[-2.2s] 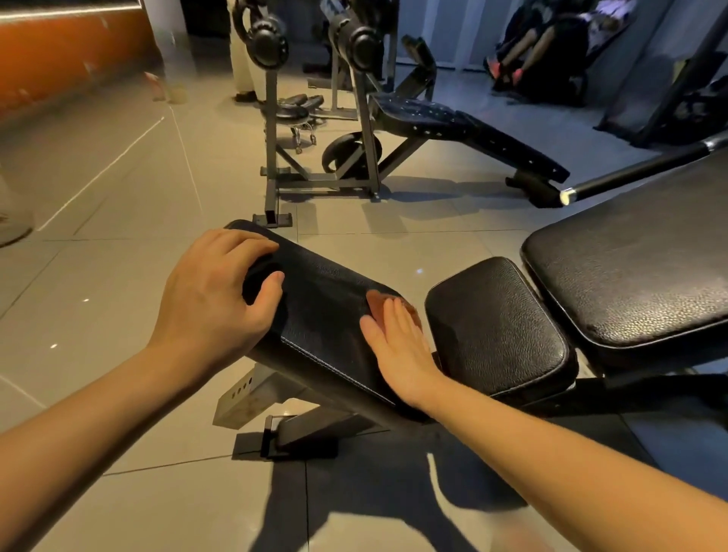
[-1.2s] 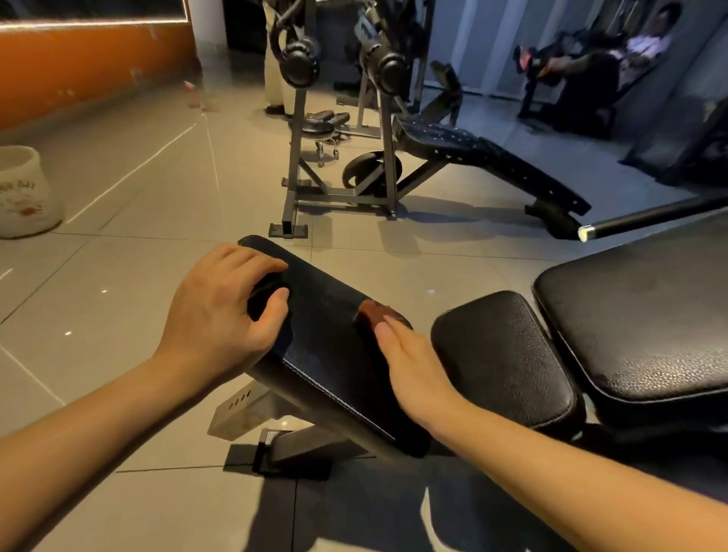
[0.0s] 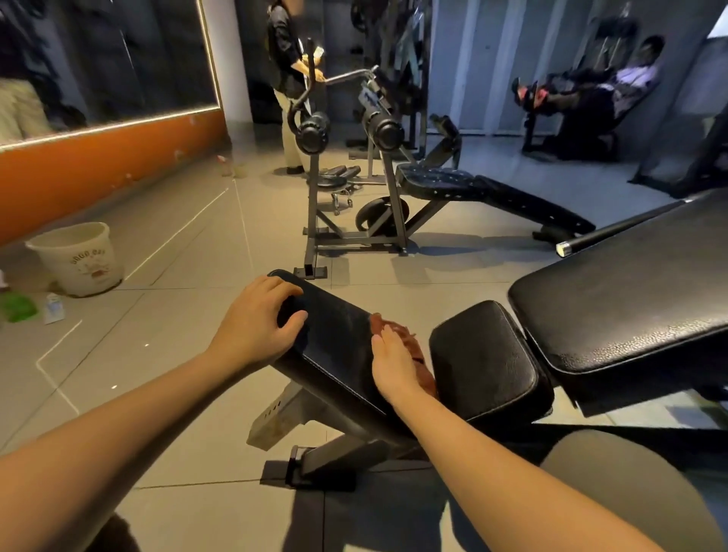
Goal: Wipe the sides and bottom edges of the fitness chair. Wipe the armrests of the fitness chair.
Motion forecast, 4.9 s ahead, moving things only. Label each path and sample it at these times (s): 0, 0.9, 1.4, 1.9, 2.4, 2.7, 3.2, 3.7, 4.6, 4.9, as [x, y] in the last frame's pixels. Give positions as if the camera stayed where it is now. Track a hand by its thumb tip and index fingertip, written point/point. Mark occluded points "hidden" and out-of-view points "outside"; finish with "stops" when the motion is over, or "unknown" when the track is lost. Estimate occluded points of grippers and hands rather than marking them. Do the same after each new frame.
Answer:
reddish-brown cleaning cloth: [407, 344] [368, 308] [395, 345] [391, 319] [384, 313] [391, 302] [337, 284] [301, 265] [301, 214] [287, 223]
left hand: [305, 309]/[301, 291] [314, 313]/[317, 293] [316, 311]/[319, 299] [312, 311]/[316, 297] [303, 302]/[309, 292] [309, 283]/[317, 271] [338, 231]/[341, 230] [307, 206]/[302, 211] [297, 220]/[306, 214] [303, 192]/[301, 192]
right hand: [385, 340]/[384, 330] [377, 312]/[373, 307] [392, 355]/[389, 335] [403, 299]/[388, 324] [385, 314]/[382, 324] [408, 296]/[400, 306] [359, 222]/[346, 242] [321, 264]/[321, 274] [316, 173]/[307, 203] [300, 217]/[326, 228]

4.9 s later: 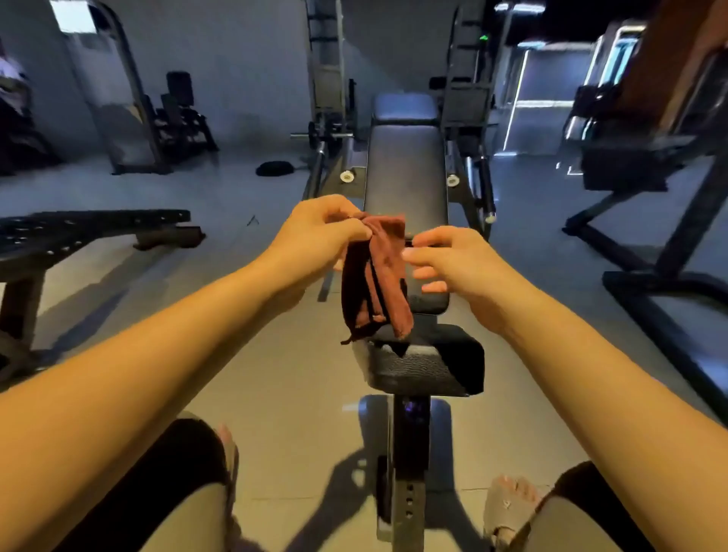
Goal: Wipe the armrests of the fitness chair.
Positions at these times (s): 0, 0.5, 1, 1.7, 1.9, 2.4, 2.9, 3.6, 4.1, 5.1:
reddish-brown cleaning cloth: [378, 279] [334, 288] [322, 277] [326, 305] [334, 318] [342, 318] [332, 331] [338, 344] [339, 345] [337, 360]
left hand: [365, 232]/[365, 234] [323, 253]/[328, 255] [314, 288]/[315, 275] [318, 293]/[329, 280] [328, 304]/[339, 299] [351, 313]/[350, 311] [342, 328]/[333, 326] [344, 334]/[338, 330] [344, 338]/[338, 332] [344, 351]/[336, 347]
right hand: [399, 252]/[405, 247] [340, 272]/[357, 285] [350, 279]/[341, 282] [385, 324]/[420, 311] [388, 328]/[451, 347] [394, 328]/[454, 357] [402, 335]/[455, 356] [398, 328]/[455, 340] [419, 360]/[435, 369] [399, 346]/[431, 346]

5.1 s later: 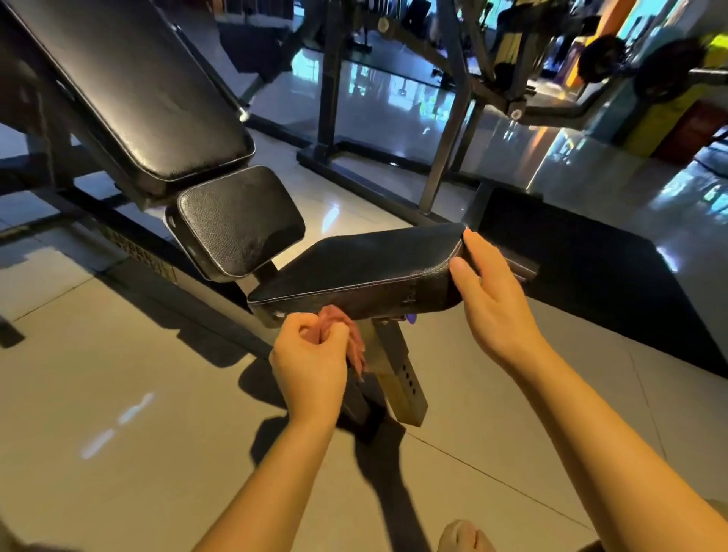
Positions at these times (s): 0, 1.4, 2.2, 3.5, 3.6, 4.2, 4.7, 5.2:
reddish-brown cleaning cloth: [345, 333] [433, 318] [367, 308] [359, 315] [417, 319] [395, 313] [351, 312] [278, 326]
left hand: [336, 322]/[335, 322] [444, 313]/[443, 307] [368, 292]/[362, 295] [353, 296]/[348, 301] [415, 303]/[406, 302] [395, 296]/[389, 297] [341, 299]/[338, 299] [268, 311]/[267, 308]
right hand: [452, 256]/[448, 242] [454, 252]/[449, 247] [457, 261]/[461, 232] [467, 273]/[462, 237] [466, 273]/[463, 236] [466, 267]/[458, 235] [465, 265]/[454, 240] [375, 284]/[448, 237]

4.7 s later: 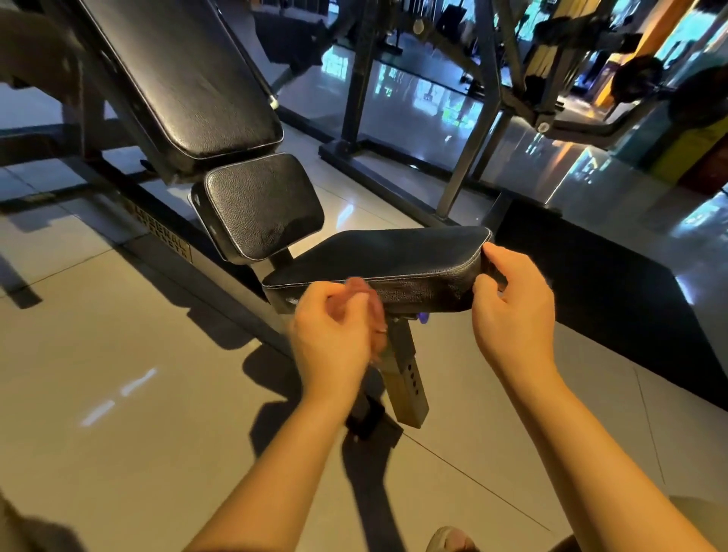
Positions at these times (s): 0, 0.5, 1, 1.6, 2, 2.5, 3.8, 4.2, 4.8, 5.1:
reddish-brown cleaning cloth: [366, 305] [291, 312] [290, 318] [336, 322] [340, 322] [326, 317] [334, 318] [347, 328] [270, 302] [310, 307]
left hand: [357, 291]/[355, 291] [283, 296]/[283, 293] [282, 305]/[282, 302] [332, 304]/[335, 305] [334, 304]/[338, 304] [318, 305]/[321, 306] [325, 299]/[328, 299] [337, 310]/[337, 314] [267, 288]/[252, 287] [305, 295]/[292, 288]
right hand: [486, 270]/[477, 244] [394, 280]/[471, 240] [393, 279]/[474, 239] [394, 281]/[475, 238] [393, 278]/[476, 239] [394, 277]/[475, 238] [393, 275]/[481, 235] [394, 275]/[483, 234] [394, 274]/[482, 237] [402, 269]/[479, 237]

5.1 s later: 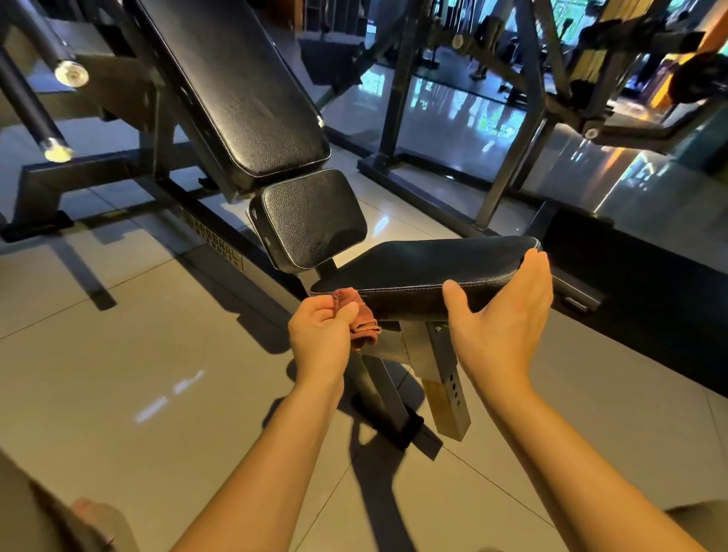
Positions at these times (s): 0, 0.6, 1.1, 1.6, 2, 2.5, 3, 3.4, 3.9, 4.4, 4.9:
reddish-brown cleaning cloth: [356, 314] [462, 329] [478, 300] [439, 314] [420, 328] [460, 342] [435, 338] [490, 323] [504, 333] [333, 241] [269, 228]
left hand: [351, 302]/[339, 295] [457, 325]/[447, 309] [490, 302]/[485, 285] [437, 295]/[428, 283] [408, 304]/[408, 302] [445, 315]/[443, 311] [413, 311]/[413, 312] [486, 302]/[476, 297] [487, 298]/[486, 288] [338, 217]/[325, 196] [290, 215]/[284, 204]
right hand: [447, 278]/[526, 247] [566, 266]/[521, 277] [603, 260]/[542, 263] [604, 256]/[542, 268] [585, 257]/[532, 267] [535, 258]/[532, 265] [538, 254]/[532, 265] [551, 255]/[532, 274] [560, 264]/[535, 291] [357, 205]/[326, 221] [316, 206]/[282, 219]

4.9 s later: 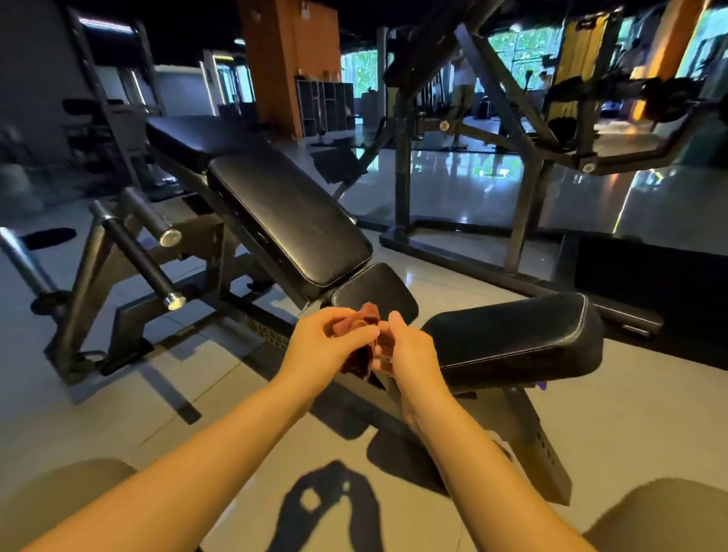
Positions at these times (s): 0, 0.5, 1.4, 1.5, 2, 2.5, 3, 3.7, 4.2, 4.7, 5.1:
reddish-brown cleaning cloth: [362, 336] [306, 347] [317, 325] [321, 327] [328, 331] [332, 332] [344, 348] [323, 320] stops
left hand: [379, 324]/[369, 314] [300, 326]/[300, 324] [312, 303]/[308, 304] [315, 306]/[313, 305] [320, 316]/[317, 312] [327, 323]/[327, 318] [338, 333]/[339, 328] [315, 302]/[315, 298] stops
right hand: [393, 310]/[370, 326] [348, 311]/[357, 291] [347, 322]/[353, 299] [347, 323]/[353, 299] [348, 324]/[354, 301] [348, 324]/[354, 301] [353, 321]/[353, 299] stops

